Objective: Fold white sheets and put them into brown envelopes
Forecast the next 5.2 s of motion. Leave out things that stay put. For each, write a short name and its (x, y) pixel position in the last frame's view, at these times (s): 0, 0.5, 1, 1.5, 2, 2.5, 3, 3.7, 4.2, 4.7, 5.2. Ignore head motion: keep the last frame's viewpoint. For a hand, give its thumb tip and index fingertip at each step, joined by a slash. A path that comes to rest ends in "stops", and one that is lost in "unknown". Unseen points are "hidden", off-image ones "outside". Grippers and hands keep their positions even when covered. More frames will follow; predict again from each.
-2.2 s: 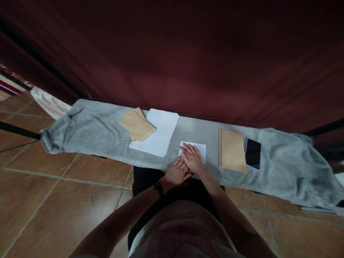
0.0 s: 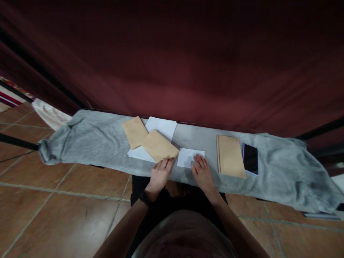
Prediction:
brown envelope: (160, 147) (168, 153) (176, 166) (178, 165) (179, 167) (180, 169) (182, 169) (179, 169) (156, 161) (156, 160) (157, 157)
left hand: (168, 166)/(173, 159) (179, 175)/(181, 162) (177, 180)/(184, 158) (179, 180)/(186, 157) (179, 179)/(187, 159) (181, 180)/(190, 161) (181, 181)/(190, 162) (173, 179)/(180, 160) (155, 170)/(152, 151) (156, 169)/(154, 150) (156, 166)/(156, 147)
right hand: (192, 166)/(192, 158) (183, 164)/(176, 159) (194, 170)/(187, 163) (200, 171)/(196, 171) (204, 170)/(203, 166) (201, 169)/(198, 167) (196, 169)/(193, 164) (202, 160)/(195, 163) (181, 164)/(179, 156) (188, 160)/(191, 151) (197, 162)/(203, 153)

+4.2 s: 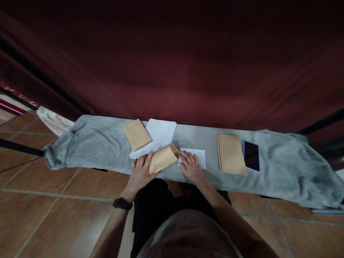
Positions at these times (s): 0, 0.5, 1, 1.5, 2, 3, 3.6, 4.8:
brown envelope: (157, 161) (157, 161) (158, 157) (157, 161) (157, 161) (158, 162) (169, 164) (172, 162)
left hand: (157, 171)/(152, 152) (157, 170)/(155, 151) (157, 167)/(157, 148) (156, 170)/(156, 150) (156, 171)/(156, 151) (157, 174)/(157, 153) (168, 175)/(169, 153) (171, 173)/(173, 152)
right hand: (182, 164)/(180, 156) (189, 160)/(192, 150) (198, 161)/(204, 152) (201, 162)/(207, 157) (200, 161)/(204, 158) (202, 161)/(201, 163) (188, 163)/(185, 168) (192, 164)/(189, 162)

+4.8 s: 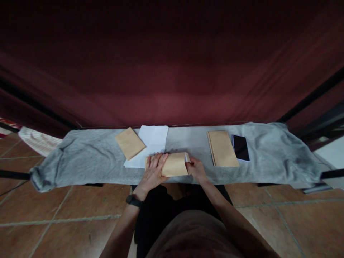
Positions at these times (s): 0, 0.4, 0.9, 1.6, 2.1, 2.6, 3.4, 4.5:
brown envelope: (167, 165) (173, 152) (183, 150) (180, 150) stops
left hand: (168, 175)/(167, 155) (170, 167)/(163, 162) (184, 164)/(182, 161) (179, 155)/(179, 148) (189, 146)/(187, 138) (190, 153)/(190, 145) (191, 174)/(193, 166) (188, 178)/(190, 169)
right hand: (187, 164)/(184, 162) (189, 160)/(188, 159) (195, 163)/(195, 162) (191, 167)/(185, 162) (191, 167)/(185, 162) (192, 165)/(188, 163) (188, 160)/(184, 155) (188, 156)/(184, 149)

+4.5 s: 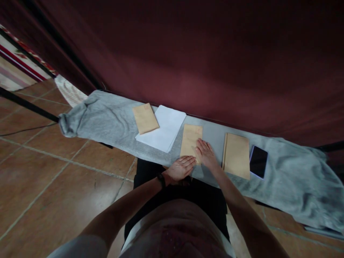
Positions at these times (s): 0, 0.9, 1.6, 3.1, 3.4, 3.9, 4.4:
left hand: (192, 170)/(196, 163) (191, 166)/(196, 161) (187, 165)/(193, 159) (200, 143)/(204, 137) (198, 154)/(202, 148) (195, 171)/(198, 157) (190, 173)/(193, 159)
right hand: (198, 150)/(196, 141) (198, 167)/(195, 159) (195, 166)/(192, 158) (195, 169)/(192, 160) (195, 169)/(193, 162) (196, 169)/(195, 160) (200, 170)/(199, 160)

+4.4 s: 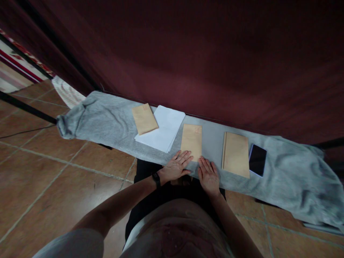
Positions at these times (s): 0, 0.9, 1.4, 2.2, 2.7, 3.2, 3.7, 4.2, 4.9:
brown envelope: (191, 143) (196, 139) (203, 144) (198, 144) stops
left hand: (190, 173)/(193, 158) (194, 157)/(191, 144) unknown
right hand: (200, 169)/(198, 159) (197, 160)/(197, 152) (200, 157)/(190, 160) (201, 167)/(199, 157) (202, 168)/(199, 159) (203, 168)/(200, 160) (205, 169)/(201, 163) (208, 165)/(206, 158) (193, 159)/(192, 150)

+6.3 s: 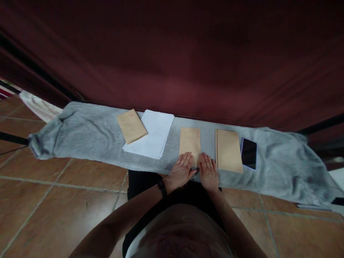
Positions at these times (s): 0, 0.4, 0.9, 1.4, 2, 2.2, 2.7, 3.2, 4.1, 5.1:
left hand: (195, 171)/(194, 157) (199, 155)/(198, 144) (199, 149)/(198, 139) (199, 158)/(197, 147) (193, 166)/(196, 154) (190, 168)/(194, 156) (188, 176)/(192, 163) (185, 177)/(188, 164) (198, 158)/(194, 146) (191, 165)/(191, 156)
right hand: (201, 166)/(201, 155) (200, 166)/(201, 156) (200, 165)/(200, 156) (200, 165)/(200, 156) (190, 165)/(191, 152) (189, 168)/(191, 156) (194, 174)/(196, 161) (188, 178)/(189, 165) (197, 176)/(196, 164) (201, 163)/(199, 158)

